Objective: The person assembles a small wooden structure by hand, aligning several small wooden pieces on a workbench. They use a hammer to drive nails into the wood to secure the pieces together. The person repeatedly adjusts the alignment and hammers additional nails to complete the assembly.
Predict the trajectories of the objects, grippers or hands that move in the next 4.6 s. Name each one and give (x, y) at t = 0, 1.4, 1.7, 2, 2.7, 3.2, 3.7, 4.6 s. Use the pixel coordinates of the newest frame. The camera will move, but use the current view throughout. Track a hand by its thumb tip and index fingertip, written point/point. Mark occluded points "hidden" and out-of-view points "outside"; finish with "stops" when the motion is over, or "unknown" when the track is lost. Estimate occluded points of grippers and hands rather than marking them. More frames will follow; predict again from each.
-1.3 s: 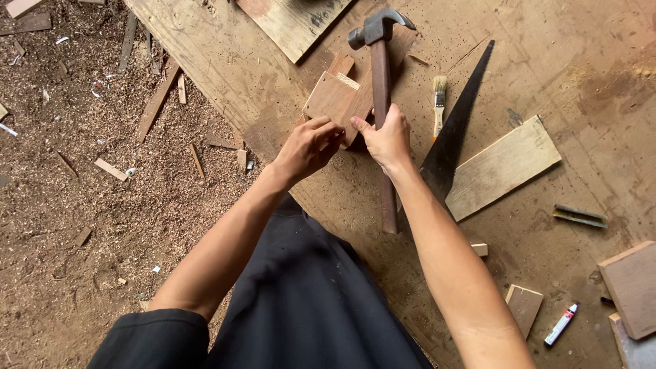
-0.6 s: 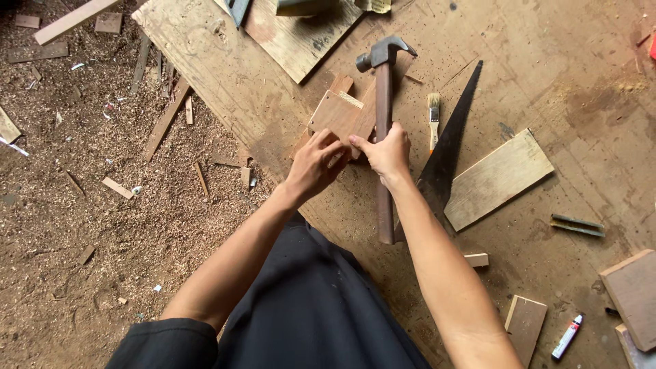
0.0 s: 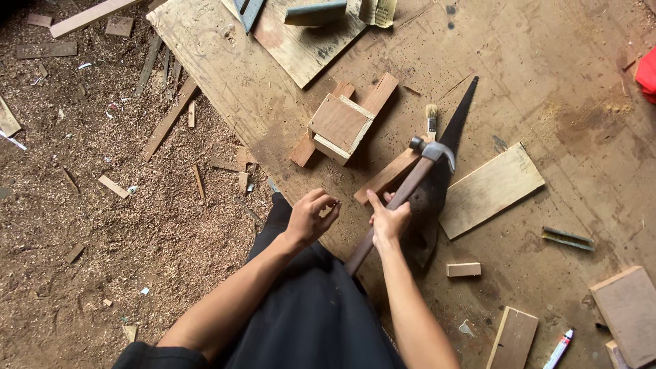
claw hammer: (408, 188) (436, 191) (439, 191) (437, 191) (411, 189) (405, 190) (386, 202) (388, 201)
flat wooden strip: (387, 175) (368, 160) (372, 157) (372, 157) (359, 165) (352, 169) (377, 157) (376, 156)
left hand: (337, 206)/(336, 203) (329, 182)/(328, 179) (334, 183)/(332, 180) (334, 183)/(332, 179) (337, 182)/(333, 179) (337, 183)/(333, 178) (341, 183)/(337, 178) (343, 183)/(341, 179)
right hand: (372, 192)/(390, 196) (419, 203)/(423, 205) (424, 202)/(428, 206) (427, 208)/(428, 208) (411, 218)/(411, 216) (407, 214)/(408, 214) (396, 219)/(398, 207) (400, 218)/(396, 202)

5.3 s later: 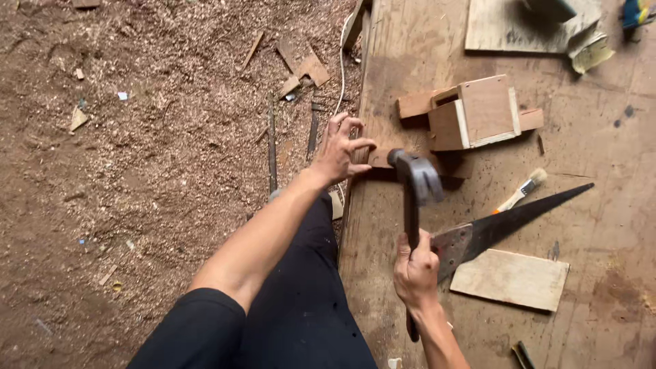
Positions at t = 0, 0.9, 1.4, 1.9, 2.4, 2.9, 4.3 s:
claw hammer: (412, 217) (412, 211) (403, 201) (406, 206) (407, 209) (404, 208) (438, 255)
flat wooden strip: (387, 158) (390, 162) (422, 165) (428, 167) (430, 169) (431, 167) (408, 151)
left hand: (366, 174)/(370, 148) (371, 173)/(375, 148) (371, 173)/(376, 150) (369, 173)/(373, 149) (367, 172)/(370, 148) (366, 171)/(369, 148) (382, 168)/(376, 141)
right hand: (401, 238)/(404, 235) (406, 228)/(411, 228) (400, 222)/(404, 221) (400, 227)/(403, 228) (402, 232)/(398, 233) (399, 225)/(400, 230) (434, 256)/(421, 263)

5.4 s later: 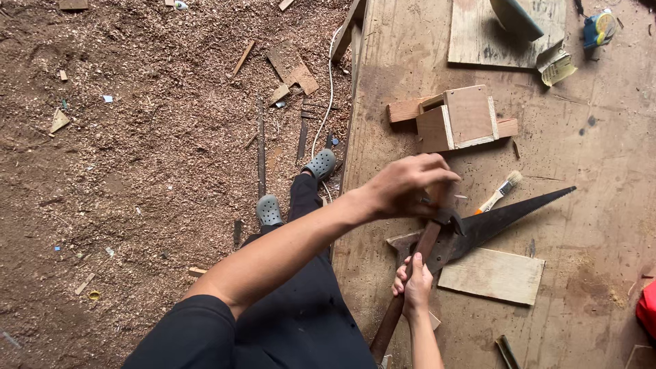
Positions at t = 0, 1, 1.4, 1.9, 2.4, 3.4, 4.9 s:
claw hammer: (420, 256) (427, 222) (421, 213) (416, 231) (432, 271) (434, 262) (429, 238)
flat wooden strip: (441, 195) (389, 172) (387, 173) (388, 174) (434, 167) (393, 166) (379, 192)
left hand: (440, 211)/(456, 177) (374, 184)/(376, 159) (374, 184)/(376, 161) (373, 187)/(372, 163) (431, 187)/(438, 152) (354, 183)/(360, 159) (356, 193)/(362, 169)
right hand: (420, 254)/(407, 262) (412, 241)/(418, 232) (412, 235)/(415, 229) (409, 243)/(400, 252) (430, 272)/(418, 277) (411, 268)/(409, 274) (421, 241)/(416, 260)

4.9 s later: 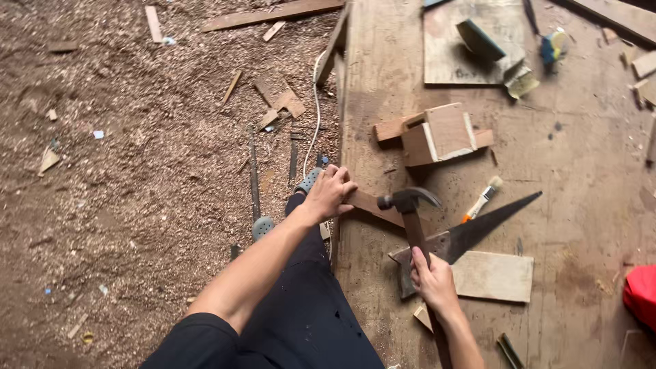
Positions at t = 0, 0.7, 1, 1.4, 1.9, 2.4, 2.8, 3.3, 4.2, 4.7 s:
claw hammer: (418, 246) (425, 273) (424, 251) stops
flat wooden strip: (373, 206) (358, 182) (360, 187) (361, 198) (359, 217) (398, 196) (426, 174) (425, 184) (426, 199) (434, 195)
small wooden box assembly: (441, 134) (441, 134) (441, 134) (445, 136) (422, 159) (412, 159) (412, 159) (412, 159) (412, 159) (407, 165)
thick wooden block: (391, 129) (391, 129) (391, 129) (391, 129) (391, 129) (391, 129) (391, 129) (391, 129) (436, 159) (437, 149)
left hand: (351, 209)/(356, 186) (324, 209)/(315, 190) (327, 216)/(317, 197) (323, 222)/(316, 200) (311, 236)/(309, 211) (351, 212)/(351, 186) (398, 183)/(396, 155) (399, 179)/(399, 150) (358, 166)/(371, 150) (378, 199)/(395, 139)
right hand: (416, 251)/(414, 270) (415, 263)/(410, 286) (438, 188)/(459, 185) (406, 154)/(457, 127) (389, 158)/(434, 148) (403, 222)/(420, 171) (432, 191)/(437, 168) (424, 199)/(425, 167) (425, 198)/(421, 185) (426, 205)/(424, 182)

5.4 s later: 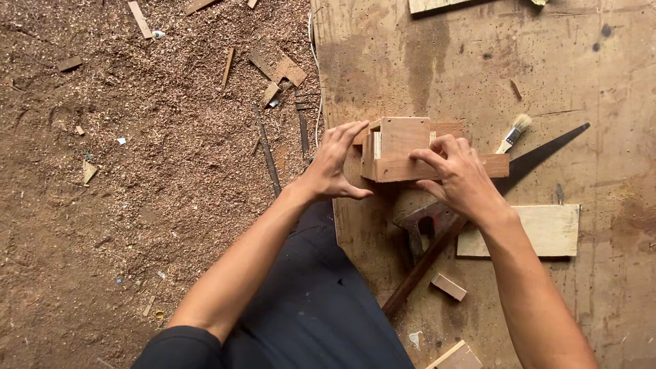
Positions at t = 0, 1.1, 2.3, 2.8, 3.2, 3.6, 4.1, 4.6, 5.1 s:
claw hammer: (426, 261) (426, 261) (426, 261) (426, 261) (426, 261) (445, 239) (487, 260) (468, 233) (422, 230)
flat wooden strip: (436, 167) (432, 161) (439, 161) (433, 160) (433, 160) (430, 161) (436, 164) (437, 162) (451, 167)
left hand: (371, 197)/(367, 123) (391, 179)/(388, 149) (386, 176)/(383, 151) (387, 172)/(382, 150) (382, 172)/(378, 152) (382, 169)/(378, 148) (388, 174)/(387, 152) (391, 174)/(391, 150) (393, 176)/(389, 152)
right hand: (420, 185)/(413, 155) (418, 178)/(413, 149) (420, 170)/(439, 139) (401, 178)/(411, 146) (439, 209)/(455, 209) (427, 235)/(441, 229) (473, 256)/(473, 248) (468, 235)/(465, 231) (440, 240)/(441, 227)

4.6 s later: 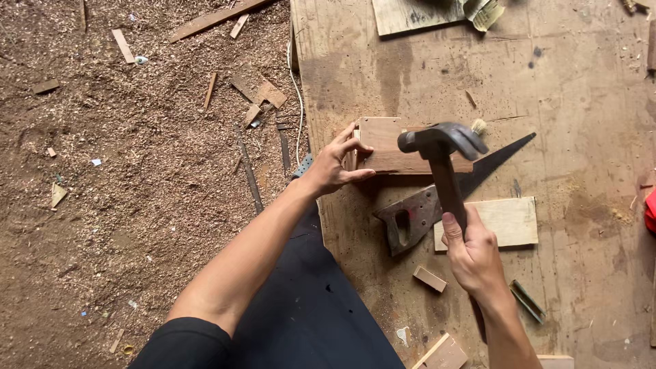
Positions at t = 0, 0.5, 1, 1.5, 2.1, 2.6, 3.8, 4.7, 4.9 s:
claw hammer: (450, 197) (413, 203) (430, 216) (439, 232) (420, 208) (432, 179) (471, 192) (470, 131) (461, 110)
flat wooden strip: (412, 162) (424, 166) (398, 174) (445, 171) (429, 177) (414, 171) (387, 152) (326, 89) (331, 83)
left hand: (373, 175)/(371, 154) (375, 177)/(369, 156) (380, 181)/(377, 151) (378, 188)/(373, 162) (378, 188)/(373, 159) (379, 186)/(374, 162) (360, 158)/(359, 138) (351, 96)/(342, 60) (362, 85)/(362, 80)
right hand: (446, 216)/(442, 217) (422, 225)/(421, 216) (432, 234)/(434, 223) (427, 245)/(433, 235) (428, 226)/(434, 233) (447, 199)/(456, 205) (476, 214)/(467, 226) (462, 158)/(454, 169) (451, 140)/(450, 144)

